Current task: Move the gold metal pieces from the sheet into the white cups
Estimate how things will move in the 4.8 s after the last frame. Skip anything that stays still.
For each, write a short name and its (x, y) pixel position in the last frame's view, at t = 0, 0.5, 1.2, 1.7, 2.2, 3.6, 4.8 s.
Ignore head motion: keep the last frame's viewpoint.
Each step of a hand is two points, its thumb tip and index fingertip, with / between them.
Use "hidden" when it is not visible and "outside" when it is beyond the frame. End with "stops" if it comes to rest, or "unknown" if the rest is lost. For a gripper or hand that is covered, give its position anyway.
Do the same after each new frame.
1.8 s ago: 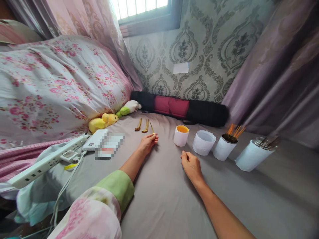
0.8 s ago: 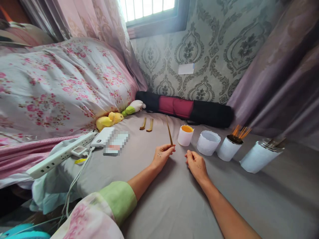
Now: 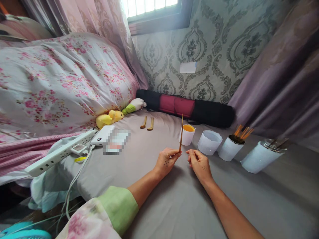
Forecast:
slim gold metal piece: (181, 135) (187, 138) (194, 143) (194, 148) (194, 149) (196, 148) (197, 149)
left hand: (181, 155)/(184, 152) (182, 156)/(185, 156) (181, 159)/(185, 160) (180, 161)/(183, 163) (182, 164)/(184, 166) (187, 167)/(187, 163) (186, 168)/(188, 163)
right hand: (190, 150)/(186, 153) (193, 149)/(188, 149) (194, 152)/(191, 148) (193, 149)/(190, 148) (192, 148)/(190, 150) (196, 148)/(193, 150) (209, 129)/(207, 133)

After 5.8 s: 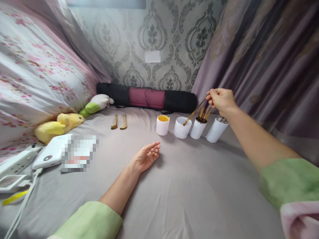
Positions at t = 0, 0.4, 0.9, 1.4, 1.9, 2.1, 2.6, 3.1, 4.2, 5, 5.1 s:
slim gold metal piece: (187, 116) (192, 109) (185, 116) (184, 117) (184, 118) (184, 118) (184, 119) (183, 120) (184, 119) stops

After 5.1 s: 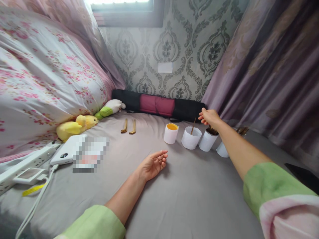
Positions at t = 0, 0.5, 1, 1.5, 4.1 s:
left hand: (164, 153)/(166, 152) (164, 154)/(166, 152) (165, 154)/(167, 153) (164, 151)/(165, 150) (134, 132)/(135, 131)
right hand: (201, 108)/(199, 115) (216, 106)/(212, 114) (207, 130)/(203, 137) (180, 146)/(177, 153) (180, 146)/(177, 155)

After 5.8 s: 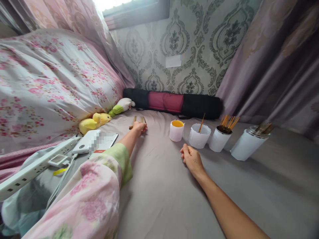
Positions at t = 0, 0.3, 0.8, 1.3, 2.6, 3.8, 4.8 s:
slim gold metal piece: hidden (147, 124) (151, 128) (155, 133) (174, 129) (187, 142) (187, 145)
right hand: (184, 144)/(181, 153) (184, 144)/(181, 153) (184, 145)/(181, 153) (184, 145)/(181, 153) (185, 144)/(181, 145) (186, 148)/(182, 143) (185, 146)/(182, 146)

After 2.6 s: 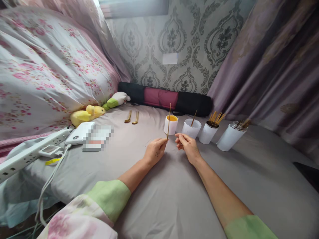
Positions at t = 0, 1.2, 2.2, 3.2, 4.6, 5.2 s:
slim gold metal piece: (169, 122) (181, 133) (180, 137) (182, 136) (180, 139) (182, 136)
left hand: (167, 143)/(170, 142) (167, 148)/(172, 146) (167, 148)/(171, 148) (171, 152)/(174, 147) (176, 157)/(178, 151) (175, 158)/(177, 152)
right hand: (179, 135)/(175, 136) (180, 138)/(176, 135) (179, 136)/(176, 137) (181, 137)/(178, 138) (181, 138)/(178, 140) (185, 129)/(182, 133)

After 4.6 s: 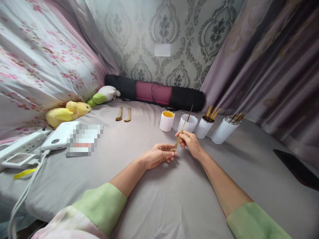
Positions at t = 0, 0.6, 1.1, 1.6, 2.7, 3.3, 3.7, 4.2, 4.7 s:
slim gold metal piece: (179, 136) (181, 133) (180, 134) (180, 134) hidden (205, 109) (204, 110) (198, 113) (195, 115)
left hand: (176, 155)/(177, 148) (176, 155)/(176, 149) (176, 155)/(175, 148) (176, 155)/(175, 148) (166, 144)/(169, 142) stops
right hand: (180, 135)/(177, 136) (183, 125)/(180, 129) (187, 117)/(184, 120) (188, 113)/(186, 117) unknown

